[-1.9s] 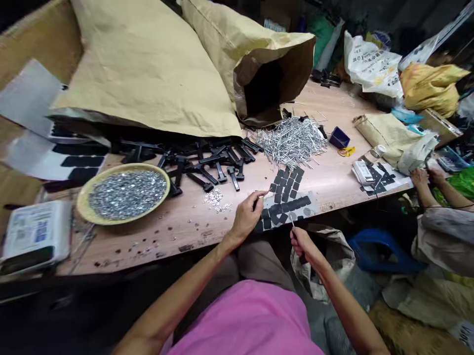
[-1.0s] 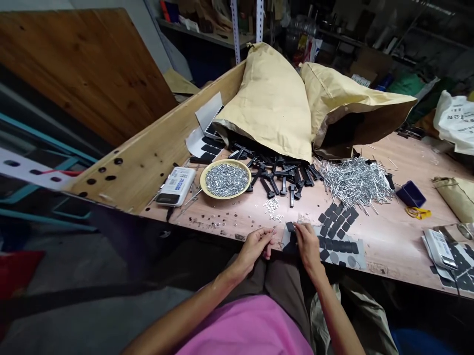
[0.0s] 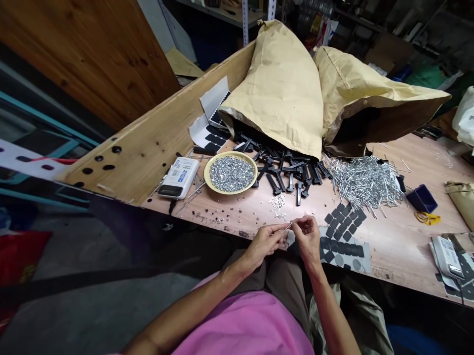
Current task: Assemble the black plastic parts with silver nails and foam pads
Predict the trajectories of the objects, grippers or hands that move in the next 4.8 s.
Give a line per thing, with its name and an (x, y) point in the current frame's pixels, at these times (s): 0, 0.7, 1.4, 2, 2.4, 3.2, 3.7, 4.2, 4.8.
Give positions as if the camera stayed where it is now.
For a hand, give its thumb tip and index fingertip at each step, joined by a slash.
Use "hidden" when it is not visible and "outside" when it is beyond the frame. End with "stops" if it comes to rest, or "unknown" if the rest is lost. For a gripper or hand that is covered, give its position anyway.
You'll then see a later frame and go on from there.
black plastic part with silver nail: (280, 231) (283, 238) (285, 243) (293, 247) (293, 245) (292, 251) (300, 246) (299, 248) (302, 244)
left hand: (289, 230)/(291, 225) (291, 239)/(295, 234) (291, 243)/(294, 245) (300, 249)/(299, 256) (296, 247)/(297, 249) (298, 251)/(295, 261) (307, 247)/(303, 256) (308, 249)/(304, 260) (305, 246)/(308, 249)
right hand: (293, 223)/(300, 223) (295, 234)/(291, 232) (296, 239)/(290, 239) (306, 250)/(296, 247) (304, 247)/(299, 248) (308, 250)/(299, 247) (309, 242)/(302, 242) (309, 249)/(303, 247) (312, 241)/(307, 249)

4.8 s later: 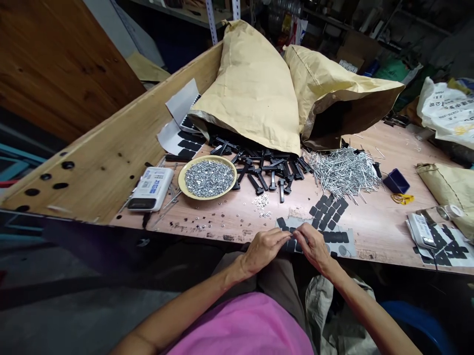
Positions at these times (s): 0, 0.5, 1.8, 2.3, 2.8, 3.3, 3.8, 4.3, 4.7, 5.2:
black plastic part with silver nail: (286, 237) (299, 245) (314, 268) (333, 284) (352, 300) hidden hidden hidden hidden hidden
left hand: (288, 238)/(293, 241) (304, 240)/(304, 239) unknown
right hand: (294, 232)/(292, 241) (300, 254)/(293, 250) (322, 267)/(318, 274) unknown

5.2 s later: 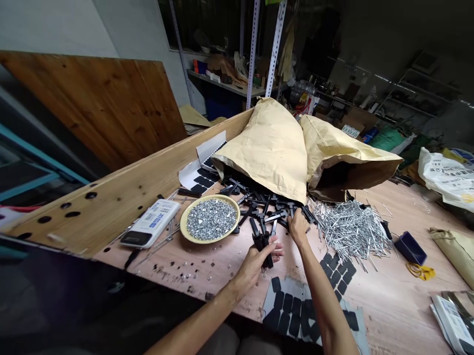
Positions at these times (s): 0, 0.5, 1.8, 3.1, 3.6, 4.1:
bunch of black plastic parts: (263, 247) (255, 246) (278, 251) (283, 263) stops
left hand: (277, 240)/(277, 237) (272, 237)/(272, 238) (293, 264)/(286, 261) (296, 277)/(292, 267) (299, 279)/(296, 272) (300, 278)/(295, 269)
right hand: (292, 215)/(294, 214) (266, 248)/(264, 246) (332, 240)/(330, 242) (310, 264)/(311, 267) (311, 251)/(307, 252) (307, 251)/(305, 256)

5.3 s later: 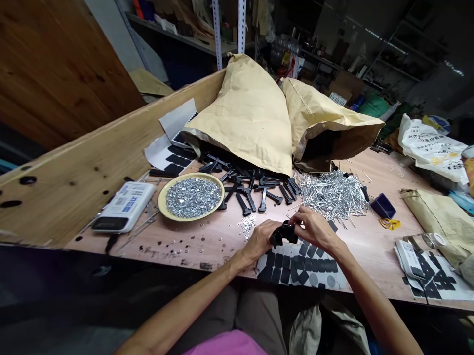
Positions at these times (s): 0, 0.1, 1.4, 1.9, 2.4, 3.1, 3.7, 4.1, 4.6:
bunch of black plastic parts: (284, 234) (283, 234) (277, 221) (277, 222) (272, 216) (284, 217) (276, 208) (277, 208) (288, 220)
left hand: (283, 234)/(285, 232) (281, 234)/(285, 233) (282, 231)/(276, 231) (282, 232)/(275, 232) (283, 224)/(280, 219) (286, 222)/(284, 220) (285, 220)/(280, 218) (283, 217)/(278, 216) (292, 231)/(289, 228)
right hand: (296, 225)/(289, 224) (295, 225)/(285, 221) (304, 214)/(300, 215) (303, 212)/(294, 217) (297, 220)/(291, 222) (301, 210)/(307, 204) (306, 215)/(303, 219) (311, 200)/(311, 199) (297, 212)/(303, 204)

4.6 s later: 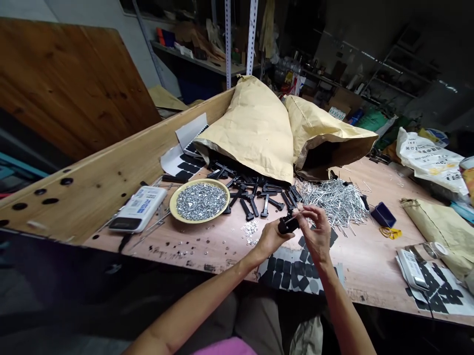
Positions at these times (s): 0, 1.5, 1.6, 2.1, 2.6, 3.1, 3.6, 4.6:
bunch of black plastic parts: (289, 224) (286, 218) (286, 220) (284, 219) (280, 226) stops
black plastic part with silver nail: hidden hidden hidden hidden hidden (273, 241) (221, 299) (223, 285)
left hand: (292, 235)/(289, 232) (293, 209)/(291, 220) (292, 207)/(293, 220) (276, 226)/(289, 217) (274, 231)/(273, 229) (267, 247)/(267, 247) (241, 276)/(247, 274) (247, 257)/(254, 250)
right hand: (297, 215)/(302, 208) (280, 225)/(278, 216) (276, 229)/(279, 211) (281, 231)/(278, 210) (277, 239)/(281, 209) (285, 244)/(282, 241) (260, 247)/(258, 246) (255, 244)/(259, 241)

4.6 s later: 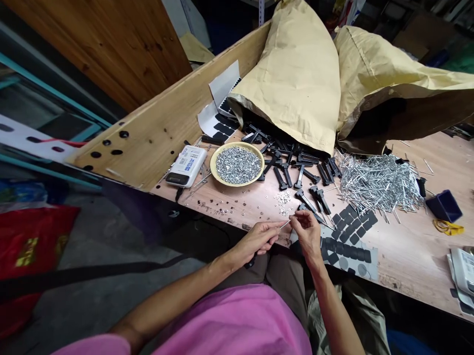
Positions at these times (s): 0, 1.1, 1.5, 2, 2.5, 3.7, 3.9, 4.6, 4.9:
black plastic part with silver nail: (261, 248) (280, 243) (287, 239) (309, 241) (344, 278) (360, 326) (363, 333) (357, 308) (361, 334)
black plastic part with silver nail: (303, 209) (303, 209) (303, 209) (303, 209) (302, 212) (313, 223) (284, 211) (277, 219) (272, 221)
left hand: (284, 229)/(289, 222) (292, 243)/(296, 248) (290, 240)/(299, 240) (308, 235)/(313, 239) (323, 228)/(322, 229) (325, 226)/(324, 226) (301, 214)/(299, 209) (294, 226)/(291, 220) (290, 222)/(287, 216)
right hand: (291, 217)/(295, 215) (300, 239)/(294, 240) (303, 240)/(295, 238) (322, 236)/(313, 246) (343, 276)/(335, 281) unknown

